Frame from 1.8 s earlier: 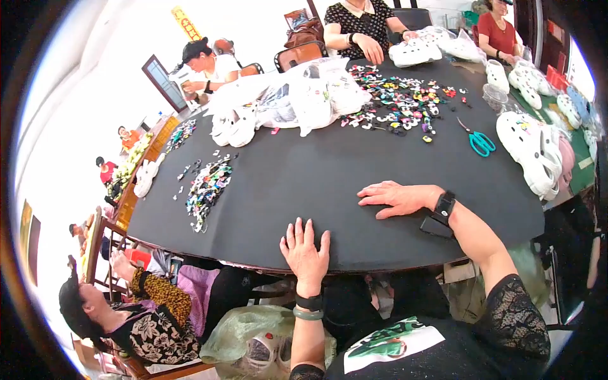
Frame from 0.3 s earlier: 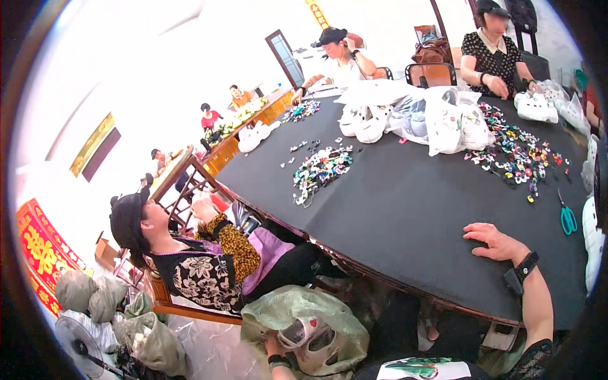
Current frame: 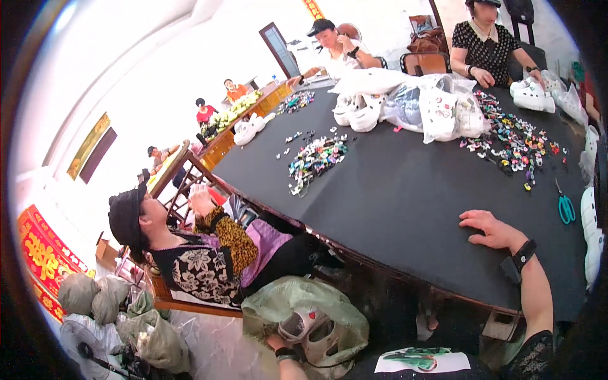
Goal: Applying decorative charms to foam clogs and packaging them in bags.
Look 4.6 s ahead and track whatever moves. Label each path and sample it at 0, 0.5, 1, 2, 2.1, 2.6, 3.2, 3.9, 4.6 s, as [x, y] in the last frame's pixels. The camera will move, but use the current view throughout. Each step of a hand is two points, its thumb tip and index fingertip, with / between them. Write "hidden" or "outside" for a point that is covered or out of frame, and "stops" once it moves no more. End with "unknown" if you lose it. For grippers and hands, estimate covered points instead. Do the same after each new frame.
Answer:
white foam clog with red and yellow charms: [302, 323] [300, 335] [326, 276] [434, 205] [440, 210] [442, 225] [448, 221] [441, 253] [463, 219]
white foam clog with green and pink charms: [323, 340] [321, 348] [272, 266] [480, 202] [482, 204] [478, 199] [477, 192] [437, 312] [460, 278]
clear plastic slipper bag: [308, 331] [298, 338] [309, 274] [459, 212] [464, 217] [455, 223] [457, 220] [447, 275] [459, 250]
left hand: [294, 337]/[282, 330] [271, 333]/[261, 327] [213, 248]/[250, 233] [421, 250]/[411, 220] [427, 246]/[425, 225] [455, 310]/[467, 287] [410, 282]/[417, 276] [392, 233]/[403, 228] [398, 230]/[401, 245]
right hand: [472, 244]/[463, 228] [475, 244]/[465, 228] [473, 241]/[466, 226] [489, 259]/[490, 263] [470, 275]/[466, 269] [492, 243]/[499, 222] [480, 226]/[489, 220] [471, 292]/[464, 287] [490, 252]/[487, 242]

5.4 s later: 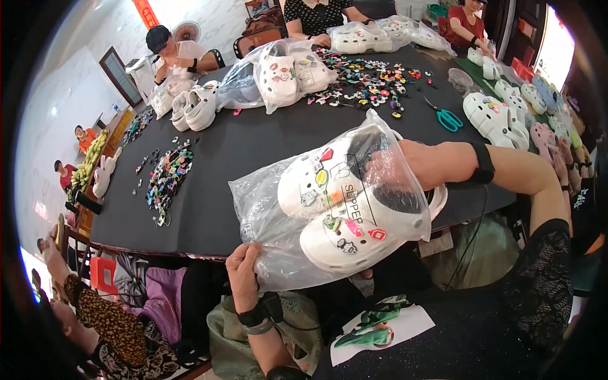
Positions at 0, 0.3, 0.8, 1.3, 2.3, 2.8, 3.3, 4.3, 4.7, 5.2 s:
white foam clog with red and yellow charms: [330, 176] [332, 207] [338, 175] [360, 139] [298, 112] [281, 121] stops
white foam clog with green and pink charms: [364, 233] [377, 253] [377, 237] [384, 202] [325, 149] [293, 161] stops
clear plastic slipper bag: [328, 209] [331, 218] [310, 224] [295, 229] [271, 262] [270, 269] [265, 272] [336, 234] [331, 263] [344, 278]
left hand: [254, 244]/[260, 253] [225, 233]/[243, 221] [222, 234]/[230, 240] [229, 266]/[231, 248] [219, 332]/[226, 315] [235, 334]/[234, 323] [240, 331]/[237, 320] [277, 290]/[275, 267] [281, 293]/[287, 274] [306, 319]/[308, 309]
right hand: [388, 187]/[373, 181] [393, 211]/[380, 209] [406, 190]/[397, 187] [417, 170]/[406, 159] [340, 119]/[330, 116] [308, 193]/[317, 176] [305, 235]/[297, 222] [401, 165]/[385, 154] [378, 242]/[356, 224] [389, 274]/[343, 241]

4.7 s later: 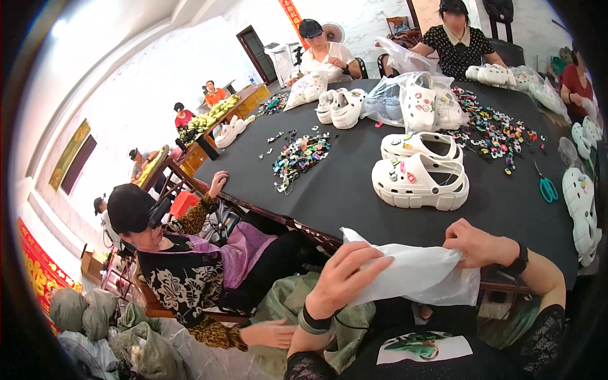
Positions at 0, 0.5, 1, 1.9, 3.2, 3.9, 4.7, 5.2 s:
clear plastic slipper bag: [416, 272] [422, 284] [421, 260] [414, 272] [446, 169] [422, 162] [420, 167] [429, 170]
left hand: [372, 274]/[388, 259] [386, 295]/[395, 284] [355, 265]/[342, 216] [393, 252]/[401, 244] [421, 222]/[394, 198] [419, 223]/[392, 199] stops
right hand: [456, 275]/[446, 252] [451, 304]/[431, 261] [472, 267]/[459, 252] [417, 319]/[426, 265] [466, 174]/[459, 170] [433, 168]/[431, 153] [428, 176]/[424, 172] [431, 163]/[429, 163]

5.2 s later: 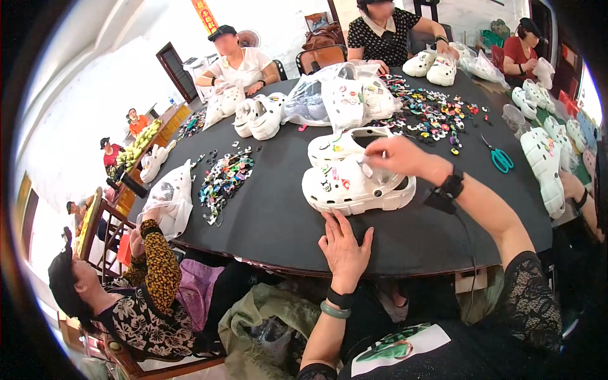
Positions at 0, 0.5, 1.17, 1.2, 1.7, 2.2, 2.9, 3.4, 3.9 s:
white foam clog with red and yellow charms: [346, 145] [370, 158] [383, 203] [381, 208] [368, 222] [375, 219] [392, 221] [387, 221] [387, 220]
white foam clog with green and pink charms: [356, 187] [355, 201] [337, 196] [337, 194] [337, 187] stops
clear plastic slipper bag: [372, 171] [325, 186] stops
small yellow shoe charm: hidden hidden hidden hidden hidden [450, 151] [447, 153] [412, 199] [411, 204]
left hand: [369, 230]/[333, 210] [361, 231]/[331, 212] [373, 227]/[341, 203] [369, 226]/[338, 200] [335, 230]/[335, 201] [374, 198]/[375, 193] [393, 206]/[392, 200] [388, 200]/[391, 197] [390, 201]/[393, 198]
right hand: [371, 160]/[369, 160] [390, 187]/[400, 184] [400, 217]/[408, 201] [396, 228]/[405, 209] [395, 290]/[398, 278] [458, 150]/[457, 143] [447, 156]/[444, 151] [417, 206]/[417, 196] [419, 216]/[417, 206]

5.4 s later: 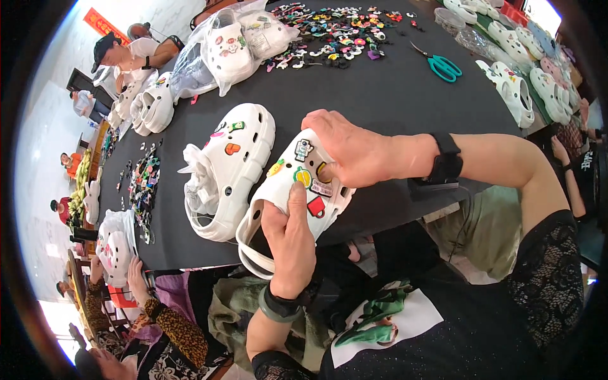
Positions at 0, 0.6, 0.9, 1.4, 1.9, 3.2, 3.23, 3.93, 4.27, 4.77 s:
white foam clog with red and yellow charms: [299, 195] [302, 186] [298, 185] [286, 182] [301, 175] [321, 107] [315, 110] [343, 112] [456, 41] [506, 64]
white foam clog with green and pink charms: [229, 168] [229, 168] [229, 168] [229, 168] [243, 184] [295, 173] [288, 178] [302, 181] [420, 81] [484, 68]
clear plastic slipper bag: [200, 180] [200, 180] [200, 180] [200, 180] [200, 180] [299, 180] [295, 182] [310, 163] [472, 76] hidden
small yellow shoe charm: [324, 173] [325, 162] [324, 159] [306, 143] [310, 140] hidden hidden hidden hidden hidden
left hand: [296, 184]/[295, 169] [297, 170]/[304, 157] [295, 167]/[303, 155] [194, 209]/[170, 201] [246, 232]/[219, 194] [289, 221]/[277, 198] [286, 222]/[273, 201] [249, 218]/[249, 208] [249, 224]/[247, 217] [274, 212]/[270, 211]
right hand: [325, 172]/[306, 131] [323, 171]/[304, 136] [327, 169]/[310, 116] [335, 172]/[312, 130] [342, 234]/[324, 220] [332, 176]/[331, 132] [326, 177]/[323, 133] [328, 149]/[329, 137] [465, 84]/[452, 66] [480, 48]/[479, 36]

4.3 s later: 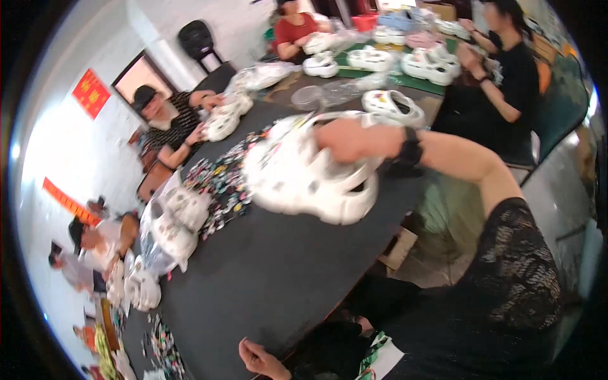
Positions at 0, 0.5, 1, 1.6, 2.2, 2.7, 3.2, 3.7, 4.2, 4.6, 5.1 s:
white foam clog with red and yellow charms: [309, 131] [369, 98] hidden hidden hidden hidden hidden hidden hidden hidden hidden
white foam clog with green and pink charms: [306, 182] [361, 114] hidden hidden hidden hidden hidden hidden hidden hidden hidden
left hand: [248, 341]/[246, 337] [258, 327]/[255, 328] [278, 376]/[276, 372] unknown
right hand: [334, 161]/[320, 153] [341, 107]/[338, 94] [383, 69]/[381, 62] [272, 309]/[265, 307] [302, 319]/[290, 318] [283, 304]/[282, 305] [280, 301]/[283, 301] [289, 344]/[279, 341] [264, 321]/[269, 320] [264, 314]/[268, 315] [272, 323]/[276, 324]

